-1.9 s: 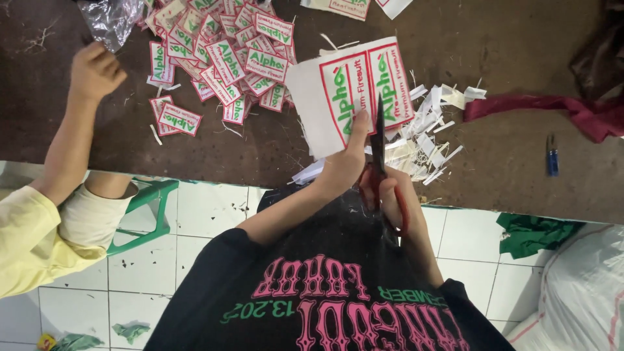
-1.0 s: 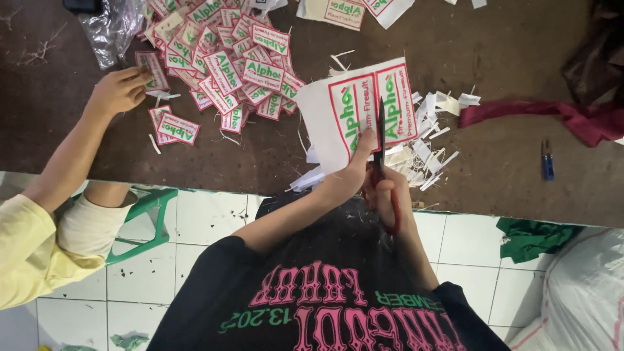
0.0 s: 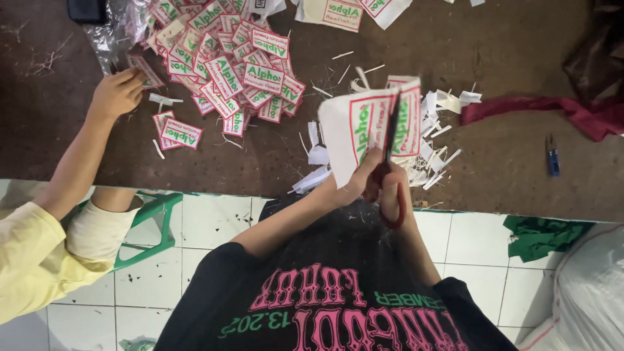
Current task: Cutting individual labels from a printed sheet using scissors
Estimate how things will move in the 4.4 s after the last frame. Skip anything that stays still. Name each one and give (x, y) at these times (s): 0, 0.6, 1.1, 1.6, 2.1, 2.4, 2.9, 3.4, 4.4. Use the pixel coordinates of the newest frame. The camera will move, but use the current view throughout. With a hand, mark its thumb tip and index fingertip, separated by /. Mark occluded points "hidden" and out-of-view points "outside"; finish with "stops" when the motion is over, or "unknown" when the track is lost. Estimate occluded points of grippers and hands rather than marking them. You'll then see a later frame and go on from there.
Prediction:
red-handled scissors: (387, 164) (391, 161) (391, 161) (391, 159) (402, 156) (405, 151) (433, 137) (400, 174) (393, 184)
single Alpha label: (369, 129) (373, 139) (372, 139) (372, 138) (373, 140) (363, 128) (380, 150) (353, 127) (338, 122)
strip of printed Alpha labels: (406, 117) (290, 124) stops
left hand: (382, 149)/(385, 129) (384, 158)/(390, 141) (379, 157)/(385, 150) (385, 159)/(385, 145) (379, 157)/(381, 139) (372, 157)/(379, 137) (386, 173)/(390, 154) (365, 140)/(365, 122) (373, 133)/(365, 124)
right hand: (394, 172)/(366, 194) (401, 172)/(387, 140) (404, 170)/(382, 141) (391, 149)/(373, 185) (420, 159)/(377, 173) (394, 154)/(382, 160) (390, 143)/(391, 138) (382, 186)/(370, 179) (409, 199)/(371, 195)

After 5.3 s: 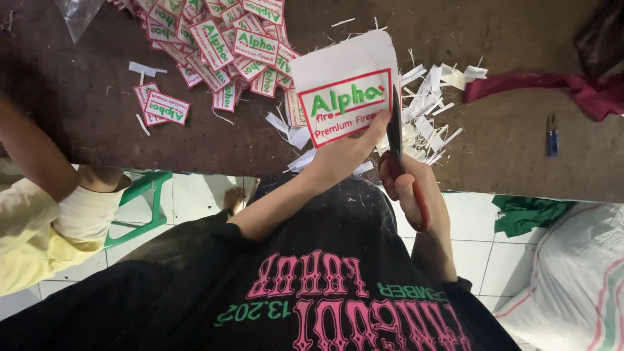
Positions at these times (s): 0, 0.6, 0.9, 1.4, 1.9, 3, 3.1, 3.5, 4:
red-handled scissors: (398, 159) (394, 160) (394, 160) (394, 160) (394, 155) (398, 152) (400, 148) (394, 172) (402, 159)
single Alpha label: (347, 105) (347, 108) (346, 110) (348, 115) (349, 125) (357, 133) (356, 122) (343, 94) (355, 92)
left hand: (398, 131)/(381, 117) (404, 125)/(384, 110) (396, 136)/(383, 116) (400, 137)/(388, 120) (397, 144)/(388, 128) (392, 130)/(391, 110) (387, 127)/(385, 107) (368, 106)/(373, 120) (380, 113)/(366, 117)
right hand: (406, 181)/(376, 179) (410, 184)/(373, 182) (405, 185)/(372, 182) (406, 186)/(373, 184) (400, 181)/(370, 184) (410, 163)/(376, 179) (414, 161)/(377, 178) (391, 186)/(374, 173) (413, 178)/(390, 189)

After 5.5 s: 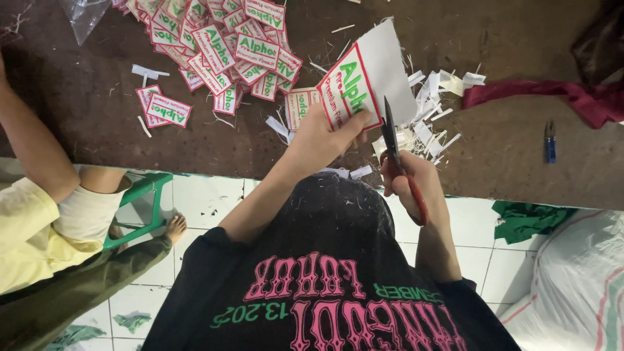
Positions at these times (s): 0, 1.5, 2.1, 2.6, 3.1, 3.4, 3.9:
single Alpha label: (349, 91) (354, 90) (357, 96) (358, 104) (356, 108) (364, 114) (364, 125)
left hand: (370, 116)/(368, 125) (374, 116)/(367, 134) (377, 124)/(371, 135) (379, 136)/(373, 140) (368, 109)/(366, 108) (375, 117)/(371, 116) (377, 129)/(374, 120)
right hand: (397, 183)/(381, 176) (415, 187)/(382, 187) (411, 190)/(383, 187) (403, 190)/(382, 187) (397, 186)/(384, 183) (406, 188)/(378, 181) (401, 187)/(381, 186)

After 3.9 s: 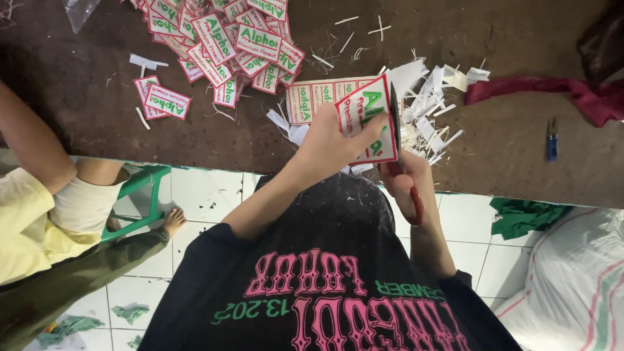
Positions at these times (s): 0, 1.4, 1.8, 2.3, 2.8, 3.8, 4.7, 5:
red-handled scissors: (398, 156) (398, 155) (399, 151) (394, 154) (393, 155) (393, 154) (408, 153) (410, 150)
single Alpha label: (369, 121) (369, 144) (362, 142) (360, 141) (361, 144) (360, 150) (363, 119) (360, 121)
left hand: (382, 125)/(379, 116) (388, 120)/(383, 114) (379, 119)/(377, 114) (376, 119)/(374, 112) (377, 121)/(377, 115) (377, 124)/(377, 119) (360, 103)/(364, 96) (368, 119)/(367, 101)
right hand: (405, 185)/(384, 183) (399, 181)/(380, 183) (395, 169)/(379, 184) (402, 181)/(368, 177) (402, 176)/(378, 182) (397, 180)/(381, 183) (381, 185)/(417, 154) (381, 182)/(419, 151)

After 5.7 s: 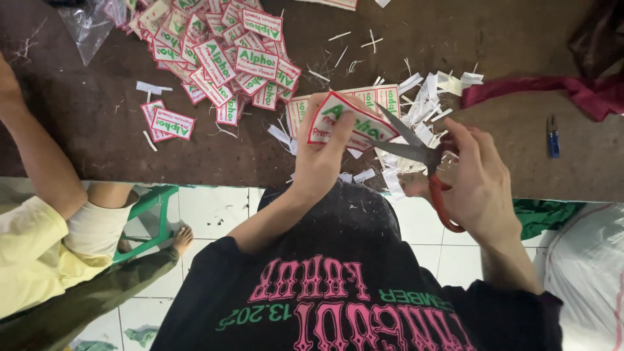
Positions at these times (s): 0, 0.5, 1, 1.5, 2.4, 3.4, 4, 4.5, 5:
red-handled scissors: (430, 158) (426, 159) (423, 160) (420, 161) (433, 165) (426, 134) (404, 138) (411, 134) (419, 145)
single Alpha label: (351, 123) (351, 132) (352, 135) (349, 138) (350, 134) (374, 134) (344, 109) (351, 113) hidden
left hand: (349, 115)/(351, 108) (364, 132)/(358, 120) (363, 134)/(357, 119) (360, 137)/(353, 119) (355, 136)/(350, 123) (362, 133)/(368, 123) (340, 117)/(335, 102) (352, 123)/(349, 104) (272, 58)/(244, 36)
right hand: (405, 191)/(451, 123) (399, 191)/(438, 132) (396, 194)/(436, 143) (393, 194)/(432, 144) (414, 185)/(414, 139) (391, 148)/(395, 125) (380, 154)/(377, 133) (380, 144)/(382, 123) (401, 153)/(397, 142)

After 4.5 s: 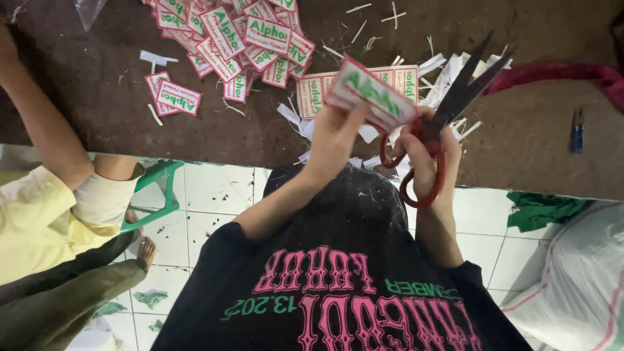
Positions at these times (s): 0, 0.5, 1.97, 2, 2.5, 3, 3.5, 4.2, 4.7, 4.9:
red-handled scissors: (437, 125) (442, 136) (425, 131) (425, 130) (431, 139) (424, 176) (419, 170) (414, 166) (409, 167) (409, 167)
strip of printed Alpha labels: (357, 90) (357, 90) (409, 80) (415, 77) (388, 94) (413, 72) (402, 89) (397, 91) (394, 92) (392, 93)
left hand: (373, 108)/(371, 87) (287, 28)/(257, 1) (394, 133)/(393, 96) (392, 138)/(394, 98) (391, 106)/(384, 75) (383, 94)/(392, 92) (379, 99)/(393, 94) (376, 102)/(386, 96) stops
right hand: (401, 133)/(405, 110) (422, 143)/(418, 130) (413, 126)/(401, 133) (415, 125)/(402, 133) (421, 144)/(405, 131) (425, 189)/(401, 169) (431, 190)/(395, 161) (432, 186)/(391, 174) (430, 191)/(386, 173) (427, 188)/(388, 179)

